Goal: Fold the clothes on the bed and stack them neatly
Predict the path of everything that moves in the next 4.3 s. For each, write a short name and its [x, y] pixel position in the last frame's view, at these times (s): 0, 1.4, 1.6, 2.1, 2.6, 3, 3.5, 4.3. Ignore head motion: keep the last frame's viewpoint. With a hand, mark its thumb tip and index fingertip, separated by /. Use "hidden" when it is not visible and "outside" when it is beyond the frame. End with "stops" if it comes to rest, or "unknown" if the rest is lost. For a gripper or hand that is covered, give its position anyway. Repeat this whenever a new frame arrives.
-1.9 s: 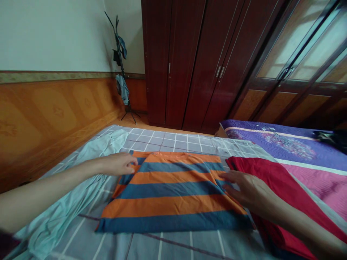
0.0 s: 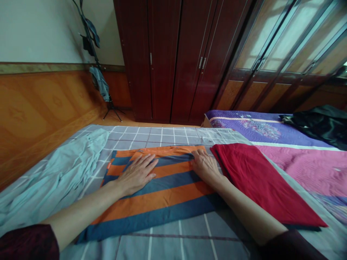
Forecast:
orange and blue striped shirt: [163, 184] [160, 184] [160, 184] [160, 184] [160, 184] [161, 184] [161, 182] [155, 186]
left hand: [155, 174]/[159, 162] [151, 174]/[152, 159] [151, 188]/[151, 168] [148, 221]/[154, 189] [108, 222]/[133, 215] [111, 225]/[133, 215] [112, 226]/[132, 214] [167, 237]/[177, 235]
right hand: [194, 159]/[191, 157] [167, 179]/[169, 160] [168, 179]/[171, 161] [158, 205]/[158, 178] [218, 210]/[210, 204] [213, 175]/[214, 181] [207, 166]/[208, 169] [217, 181]/[222, 186]

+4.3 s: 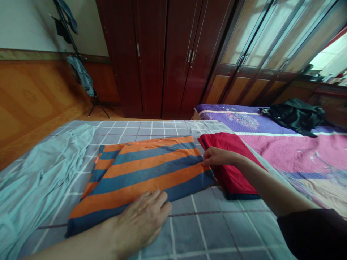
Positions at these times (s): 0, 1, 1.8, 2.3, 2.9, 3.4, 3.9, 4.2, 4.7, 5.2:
orange and blue striped shirt: [146, 176] [148, 175] [148, 175] [147, 176] [142, 174] [153, 173] stops
left hand: [158, 217]/[167, 214] [208, 190]/[207, 191] [211, 192]/[214, 187] [211, 192]/[214, 188] [132, 149]/[135, 154] [125, 147]/[124, 150] [139, 152]/[140, 144] [138, 160]/[140, 148] [134, 176]/[137, 160] [134, 185]/[140, 173]
right hand: [203, 166]/[208, 170] [223, 182]/[217, 184] [180, 142]/[180, 143] [178, 137]/[178, 139] [145, 166]/[144, 162] outside/[70, 230] outside/[71, 229] [141, 166]/[140, 155] unknown

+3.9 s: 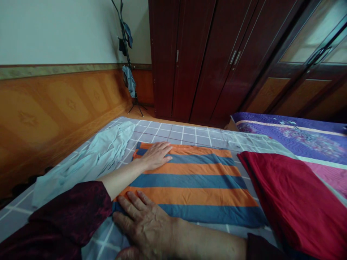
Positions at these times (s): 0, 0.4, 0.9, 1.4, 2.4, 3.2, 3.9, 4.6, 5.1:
orange and blue striped shirt: [184, 182] [184, 182] [184, 182] [183, 182] [152, 174] [155, 178] [190, 207] [182, 199] [182, 200]
left hand: [170, 156]/[172, 148] [168, 164]/[170, 152] [164, 181]/[169, 164] [165, 191]/[171, 179] [139, 173]/[138, 159] [113, 220]/[127, 213] [172, 214]/[174, 222] [152, 165]/[151, 165] [152, 163]/[152, 165]
right hand: outside/[114, 213] [172, 172]/[172, 160] unknown

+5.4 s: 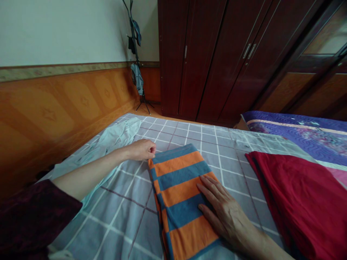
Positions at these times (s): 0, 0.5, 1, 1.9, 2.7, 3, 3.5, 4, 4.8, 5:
left hand: [153, 156]/[152, 158] [151, 160]/[151, 160] [194, 175]/[198, 162] [205, 170]/[204, 155] [225, 198]/[225, 178] [212, 176]/[212, 161] [192, 182]/[194, 163] [184, 223]/[194, 191] [178, 221]/[185, 182] [177, 229]/[182, 182]
right hand: [201, 206]/[197, 186] [198, 225]/[191, 196] [189, 252]/[175, 227] [181, 256]/[172, 228] outside/[168, 251] outside/[169, 250] outside/[172, 237] [183, 253]/[171, 236] outside/[182, 221] [199, 234]/[198, 191]

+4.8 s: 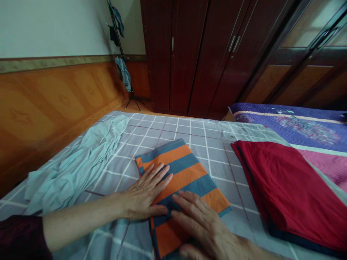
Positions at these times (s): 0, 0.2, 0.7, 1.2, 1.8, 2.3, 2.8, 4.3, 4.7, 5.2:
orange and blue striped shirt: [180, 188] [180, 188] [180, 188] [180, 188] [180, 188] [174, 185] [174, 193] [323, 197] [320, 197] [342, 202]
left hand: [167, 214]/[173, 176] [166, 222]/[171, 176] outside/[191, 223] outside/[193, 233] outside/[192, 234] outside/[189, 232] [147, 160]/[145, 154] [245, 170]/[234, 160] [267, 189]/[260, 174] [294, 224]/[284, 189]
right hand: [180, 250]/[170, 214] [188, 223]/[186, 183] [192, 200]/[187, 174] [171, 160]/[176, 146] [202, 168]/[203, 165] [195, 180]/[197, 179] [210, 206]/[209, 205] outside outside outside

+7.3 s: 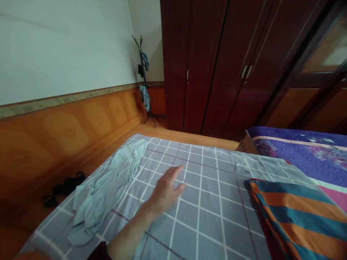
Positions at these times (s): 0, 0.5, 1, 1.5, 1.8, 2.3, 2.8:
pale mint green shirt: [108, 184] [110, 181] [182, 204] [184, 218] [177, 208] [192, 206] [194, 201]
left hand: [182, 183]/[184, 167] [119, 170]/[119, 171] [204, 240]/[214, 227] [162, 181]/[162, 184] [160, 172]/[156, 167] [163, 181]/[163, 182] [180, 202]/[177, 205]

